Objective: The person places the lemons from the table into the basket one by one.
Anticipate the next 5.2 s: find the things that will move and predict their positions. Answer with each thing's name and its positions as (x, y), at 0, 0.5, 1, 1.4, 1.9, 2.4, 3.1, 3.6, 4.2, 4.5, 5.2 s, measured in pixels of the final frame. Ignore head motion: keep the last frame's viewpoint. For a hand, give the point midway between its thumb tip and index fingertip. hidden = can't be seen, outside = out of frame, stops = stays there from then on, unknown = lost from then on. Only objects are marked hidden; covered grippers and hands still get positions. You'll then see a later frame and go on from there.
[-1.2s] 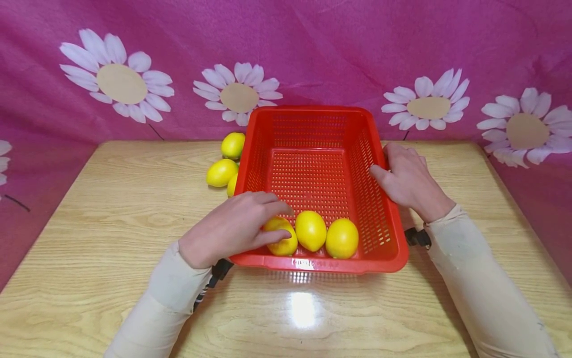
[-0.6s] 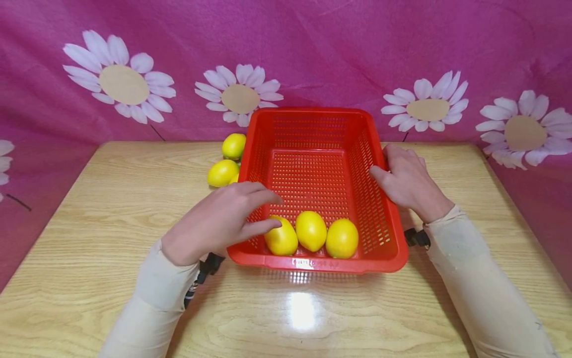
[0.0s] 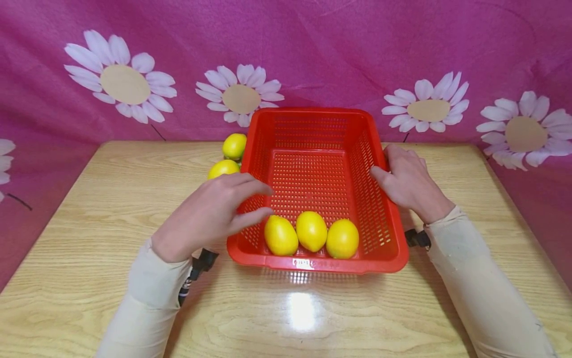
left hand: (276, 206) (268, 196) (257, 185) (249, 177) (239, 171) (236, 172) stops

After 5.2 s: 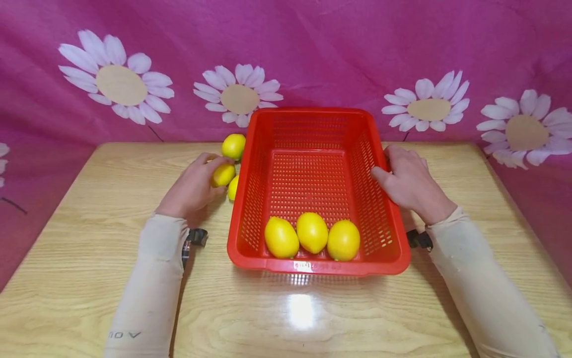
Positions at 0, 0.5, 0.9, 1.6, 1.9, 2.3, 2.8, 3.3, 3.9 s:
yellow lemon: (223, 175) (220, 171) (219, 167) (219, 158) (220, 155) (226, 153) (238, 156) (249, 161) (260, 168)
left hand: (236, 177) (235, 173) (236, 168) (235, 158) (236, 156) (243, 155) (255, 158) (265, 165) (276, 175)

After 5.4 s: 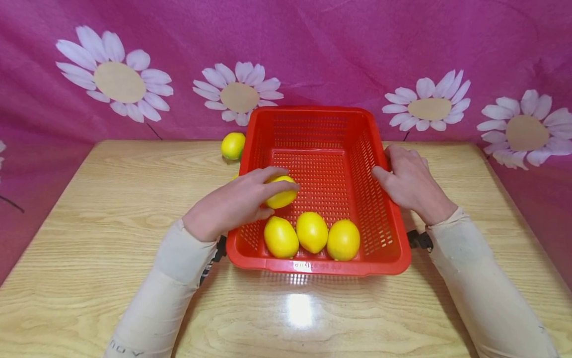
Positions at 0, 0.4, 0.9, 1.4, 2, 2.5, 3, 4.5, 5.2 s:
yellow lemon: (280, 192) (279, 197) (278, 200) (277, 204) stops
left hand: (289, 204) (289, 210) (287, 212) (286, 212) (283, 215) (286, 211) (285, 197) (240, 163) (247, 172)

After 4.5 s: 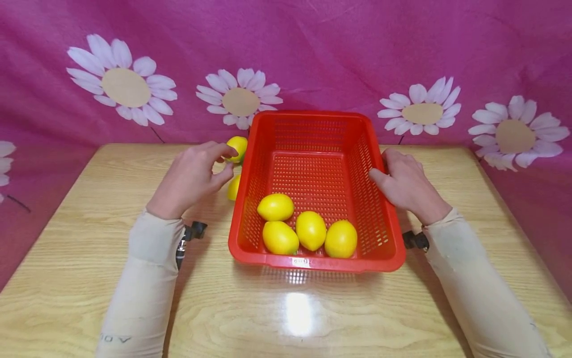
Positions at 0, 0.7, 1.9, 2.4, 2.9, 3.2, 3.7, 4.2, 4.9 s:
left hand: (241, 164) (248, 173) (255, 180) (255, 184) (258, 189) stops

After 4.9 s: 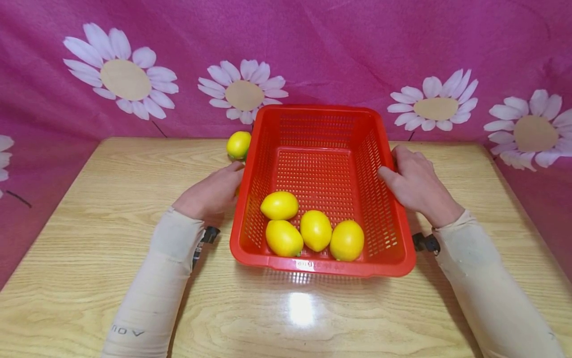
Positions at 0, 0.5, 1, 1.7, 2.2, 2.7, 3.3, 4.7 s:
yellow lemon: hidden hidden hidden (238, 182) (235, 177) (230, 171) (226, 165) (231, 154)
left hand: (263, 185) (263, 185) (263, 186) (259, 183) (253, 180) (245, 175) (242, 167) (246, 154)

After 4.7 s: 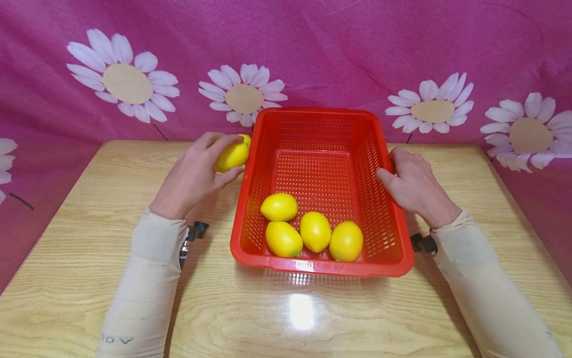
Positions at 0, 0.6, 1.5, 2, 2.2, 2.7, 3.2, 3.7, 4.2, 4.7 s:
yellow lemon: (231, 156) (232, 152) (246, 155) (255, 158) (259, 160) (265, 162) (277, 165) (290, 176) (295, 187) (304, 195)
left hand: (246, 156) (249, 152) (262, 156) (270, 159) (274, 162) (282, 164) (293, 170) (303, 184) (307, 193) (315, 203)

